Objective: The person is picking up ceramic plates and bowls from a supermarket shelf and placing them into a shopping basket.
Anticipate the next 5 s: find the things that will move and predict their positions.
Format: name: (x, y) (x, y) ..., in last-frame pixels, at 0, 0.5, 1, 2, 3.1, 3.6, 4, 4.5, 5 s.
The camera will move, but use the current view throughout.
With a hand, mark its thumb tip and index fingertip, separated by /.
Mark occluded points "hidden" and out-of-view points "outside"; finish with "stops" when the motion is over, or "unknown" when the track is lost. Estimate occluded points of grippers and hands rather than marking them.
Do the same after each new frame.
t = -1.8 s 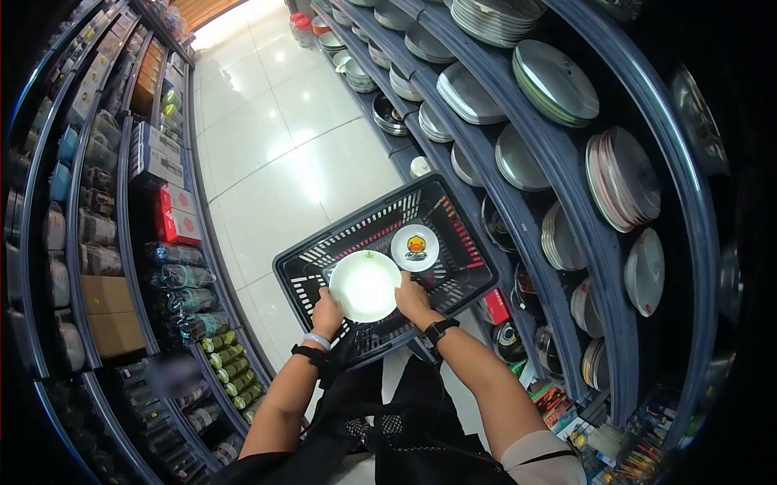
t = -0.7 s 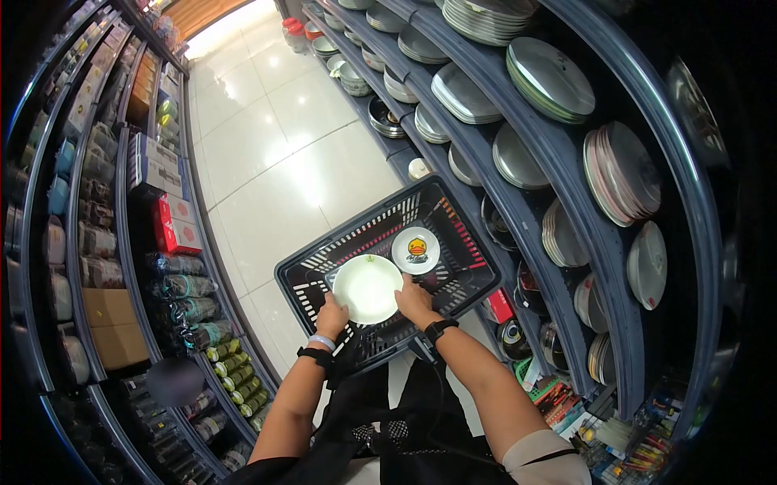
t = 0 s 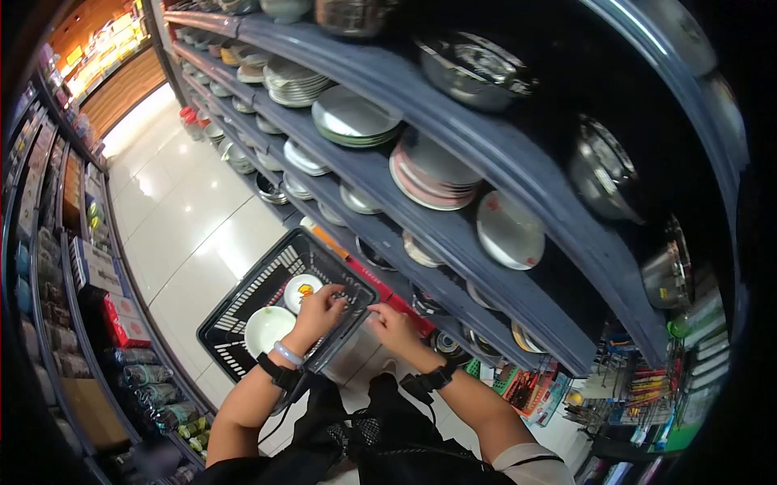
white plate with red flowers: (510, 229) (505, 242) (505, 245) (269, 325) (273, 335) (274, 335) (274, 334) (288, 315) (464, 260)
left hand: (345, 299)/(341, 287) (484, 215)/(474, 210) (486, 223)/(480, 217) (248, 347)/(240, 343) (257, 352)/(243, 342) (255, 351)/(244, 340) (255, 351)/(245, 340) (253, 330)/(245, 309) (422, 252)/(424, 223)
right hand: (370, 317)/(372, 305) (546, 247)/(547, 248) (534, 250)/(528, 258) (297, 317)/(300, 307) (294, 328)/(297, 313) (294, 330)/(299, 319) (297, 329)/(300, 319) (326, 315)/(326, 308) (505, 280)/(499, 275)

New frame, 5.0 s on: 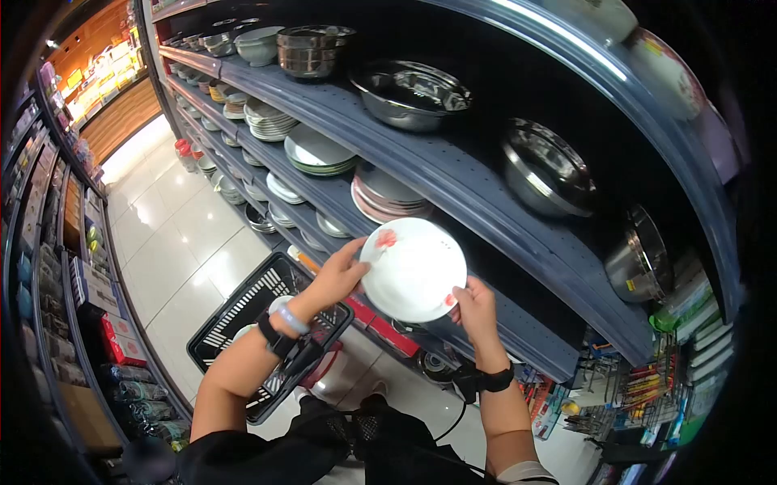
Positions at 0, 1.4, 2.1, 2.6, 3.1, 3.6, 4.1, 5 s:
pale green plate: (244, 335) (244, 335) (244, 335) (244, 335) (251, 347) (248, 346) (279, 322) (470, 250)
white plate with red flowers: (413, 269) (462, 255) stops
left hand: (369, 262)/(372, 237) (436, 234)/(438, 226) (263, 341)/(264, 339) (237, 359)/(227, 348) (237, 361)/(233, 351) (233, 361)/(227, 345) (251, 338)/(247, 315) (441, 223)/(442, 217)
right hand: (456, 287)/(451, 282) (498, 251)/(493, 263) (381, 292)/(380, 286) (282, 339)/(287, 335) (283, 346)/(287, 344) (282, 341)/(287, 338) (321, 325)/(327, 314) (512, 246)/(508, 254)

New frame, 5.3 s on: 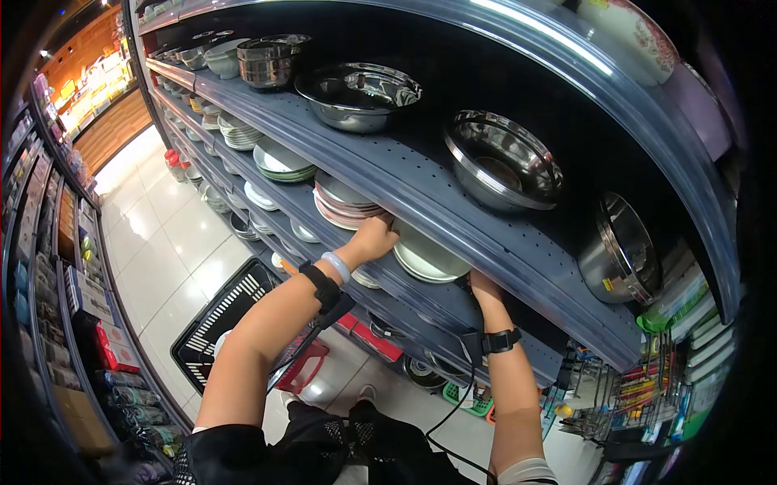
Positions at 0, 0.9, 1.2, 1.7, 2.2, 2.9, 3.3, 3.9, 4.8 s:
white plate with red flowers: (222, 343) (222, 343) (222, 343) (222, 343) (237, 354) (233, 350) (240, 326) (396, 256) (430, 256)
left hand: (397, 228)/(399, 210) (398, 235)/(394, 221) (338, 294)/(341, 287) (225, 361)/(225, 360) (219, 366)/(217, 362) (214, 364)/(209, 352) (215, 344)/(211, 324) (348, 246)/(359, 221) (395, 224)/(399, 211)
right hand: (467, 256)/(473, 248) (470, 252)/(482, 243) (454, 273)/(455, 267) (276, 322)/(278, 318) (261, 350)/(267, 348) (259, 343)/(265, 341) (274, 323)/(279, 319) (448, 275)/(450, 266) (469, 257)/(474, 265)

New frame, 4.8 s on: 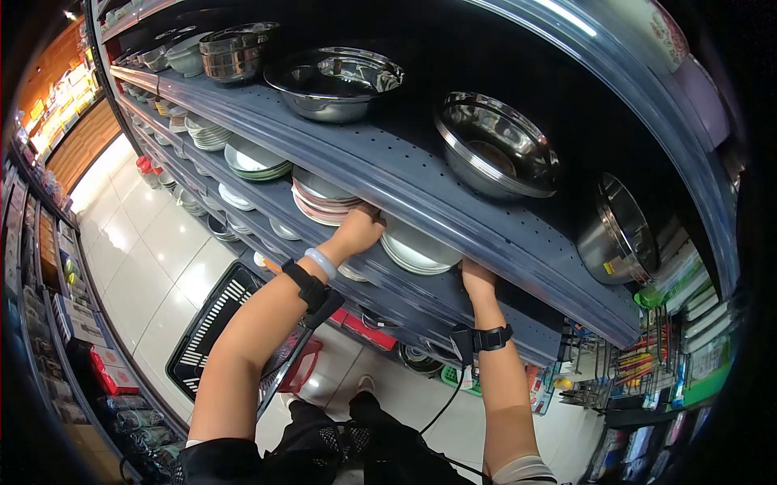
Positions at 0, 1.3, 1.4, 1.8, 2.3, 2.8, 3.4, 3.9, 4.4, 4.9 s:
white plate with red flowers: (421, 246) (436, 232) (436, 232) (436, 232) (436, 232) (436, 232) (436, 232) (436, 232) hidden hidden
white plate with red flowers: (238, 367) (238, 367) (238, 367) (238, 367) (238, 366) (229, 362) (276, 337) (367, 270) (421, 245) (424, 245)
left hand: (382, 216)/(385, 202) (226, 364)/(227, 363) (217, 370)/(218, 370) (215, 368)/(210, 370) (218, 367)/(217, 372) (206, 365)/(206, 366) (241, 347)/(239, 329) (315, 272)/(323, 254) (384, 212)/(385, 211) (391, 207)/(390, 191)
right hand: (461, 244)/(467, 251) (309, 304)/(307, 297) (276, 315)/(274, 310) (249, 350)/(254, 349) (257, 356)/(263, 354) (253, 352)/(259, 349) (316, 335)/(320, 329) (424, 281)/(420, 271) (475, 237)/(468, 242) (471, 237)/(466, 246)

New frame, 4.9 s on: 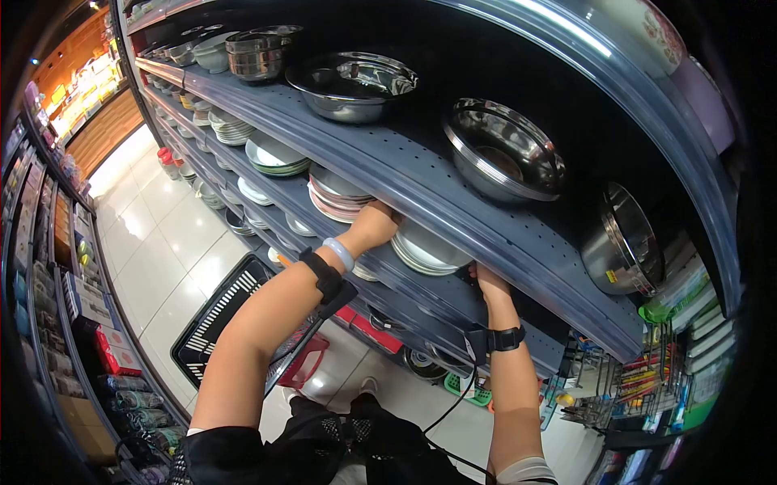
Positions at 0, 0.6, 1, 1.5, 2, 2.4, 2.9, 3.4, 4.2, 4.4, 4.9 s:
small white dish with yellow duck: hidden hidden hidden (244, 355) (244, 355) (246, 357) (236, 351) (278, 331) (492, 300) (491, 299) (485, 298)
left hand: (402, 208)/(402, 193) (398, 211)/(395, 201) (381, 237)/(376, 222) (228, 354)/(229, 354) (232, 365)/(227, 360) (236, 364)/(235, 361) (222, 362)/(216, 353) (257, 346)/(250, 334) (472, 297)/(467, 281) (473, 287)/(469, 278) (469, 287)/(464, 282)
right hand: (478, 242)/(473, 251) (470, 246)/(475, 237) (477, 254)/(477, 256) (302, 309)/(303, 304) (258, 350)/(262, 347) (259, 356)/(265, 350) (255, 349)/(258, 341) (304, 330)/(311, 321) (513, 308)/(513, 309) (516, 301)/(516, 303) (506, 300)/(507, 301)

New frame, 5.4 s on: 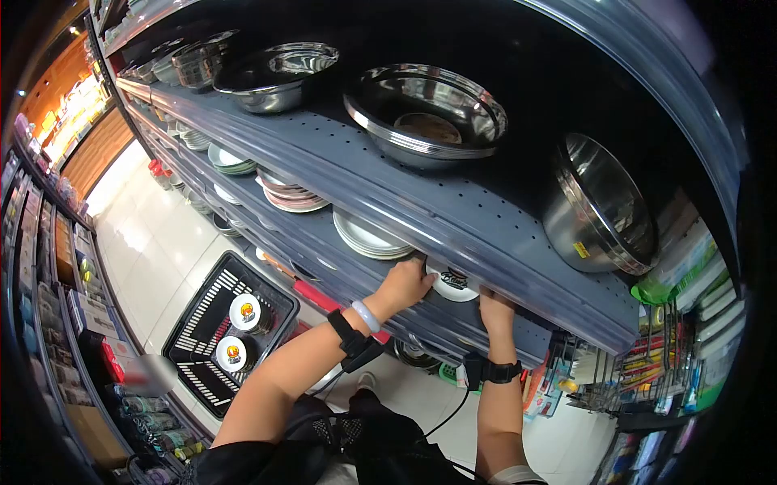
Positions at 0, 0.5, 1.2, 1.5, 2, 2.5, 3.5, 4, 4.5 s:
small white dish with yellow duck: (231, 354) (231, 354) (231, 354) (233, 355) (224, 349) (237, 324) (458, 283) (455, 286) (458, 273)
left hand: (432, 274)/(425, 262) (298, 344)/(298, 330) (219, 363)/(214, 359) (224, 361)/(222, 358) (215, 363)/(210, 357) (220, 336)/(216, 327) (427, 270)/(425, 265) (431, 264)/(434, 254) (417, 280)/(417, 263)
right hand: (486, 276)/(496, 272) (380, 297)/(383, 290) (237, 345)/(241, 341) (246, 350)/(250, 348) (239, 343)/(242, 337) (260, 322)/(264, 312) (491, 281)/(496, 273) (487, 280)/(492, 270) (493, 279)/(499, 268)

